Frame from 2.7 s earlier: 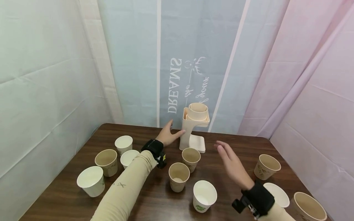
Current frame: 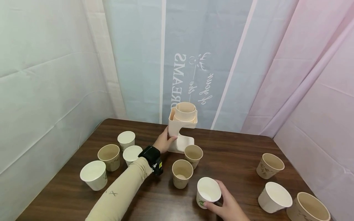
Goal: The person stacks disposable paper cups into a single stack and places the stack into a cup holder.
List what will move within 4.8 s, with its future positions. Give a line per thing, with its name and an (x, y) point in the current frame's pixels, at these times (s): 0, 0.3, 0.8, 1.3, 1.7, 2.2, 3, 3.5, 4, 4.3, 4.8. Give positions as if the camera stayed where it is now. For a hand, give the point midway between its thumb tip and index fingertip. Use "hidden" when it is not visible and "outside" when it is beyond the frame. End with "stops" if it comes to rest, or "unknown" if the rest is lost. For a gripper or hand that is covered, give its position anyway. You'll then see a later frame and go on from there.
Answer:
cream plastic cup holder: (180, 127) (175, 129) (169, 131) (165, 131) stops
left hand: (176, 130) (171, 132) (163, 135) (159, 138) (156, 140) (156, 140) (154, 137) (156, 143) (123, 148) (90, 151) (84, 164)

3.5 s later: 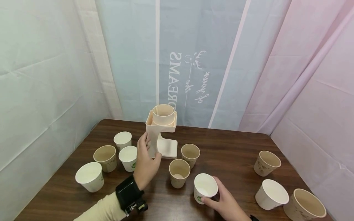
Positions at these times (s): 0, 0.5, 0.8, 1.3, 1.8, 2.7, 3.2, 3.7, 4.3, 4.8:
white paper cup with green logo: (90, 177) (90, 177) (90, 177) (90, 177) (92, 176) (90, 176) (99, 169) (123, 159) (163, 153) (198, 158)
left hand: (152, 143) (119, 149) (85, 153) (80, 166) (87, 174) (85, 172) (94, 167) (121, 158) (164, 152) (202, 157)

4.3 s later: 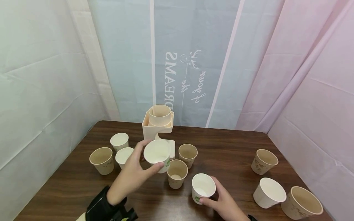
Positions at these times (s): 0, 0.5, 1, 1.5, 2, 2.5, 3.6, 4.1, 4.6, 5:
white paper cup with green logo: (203, 188) (203, 189) (203, 192) (203, 197) (201, 199) (200, 201) (200, 201) (202, 198) stops
white paper cup with green logo: (158, 155) (194, 159) (207, 172) (207, 178) (206, 182) (206, 185) stops
left hand: (160, 153) (198, 157) (211, 170) (213, 178) (213, 182) (209, 185) (206, 188) (209, 182) (190, 165) (176, 166)

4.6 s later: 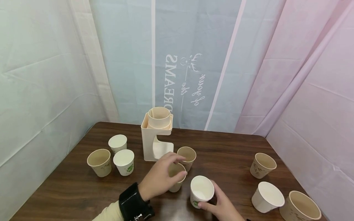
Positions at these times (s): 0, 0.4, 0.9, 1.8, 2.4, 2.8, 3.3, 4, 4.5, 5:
white paper cup with green logo: (202, 189) (202, 189) (202, 189) (202, 189) (202, 189) (202, 190) (202, 193) (203, 198) (203, 198) hidden
brown paper cup: (176, 177) (176, 177) (174, 177) (172, 177) (183, 171) (196, 168) (203, 175) (204, 183) (203, 186) (203, 188)
left hand: (188, 167) (174, 168) (176, 174) (175, 171) (185, 165) (199, 164) (207, 171) (208, 180) (206, 183) (205, 187)

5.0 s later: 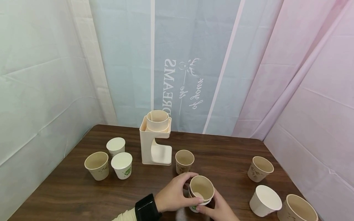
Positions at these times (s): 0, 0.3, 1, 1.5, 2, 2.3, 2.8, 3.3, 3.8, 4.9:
left hand: (203, 190) (203, 191) (203, 192) (203, 193) (203, 192) (201, 186) (190, 160) (186, 156) (187, 158) (190, 159)

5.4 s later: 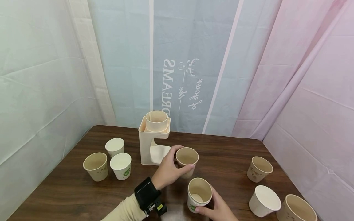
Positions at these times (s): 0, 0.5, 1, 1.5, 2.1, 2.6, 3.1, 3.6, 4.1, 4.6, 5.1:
brown paper cup: (200, 192) (200, 192) (200, 193) (200, 197) (201, 201) (201, 202) hidden hidden hidden hidden hidden
brown paper cup: (187, 161) (189, 161) (195, 163) (203, 176) (203, 183) (202, 186) (200, 189) stops
left hand: (192, 158) (195, 157) (201, 159) (208, 173) (209, 183) (207, 185) (205, 189) (204, 191) (204, 191) (199, 182) (177, 166)

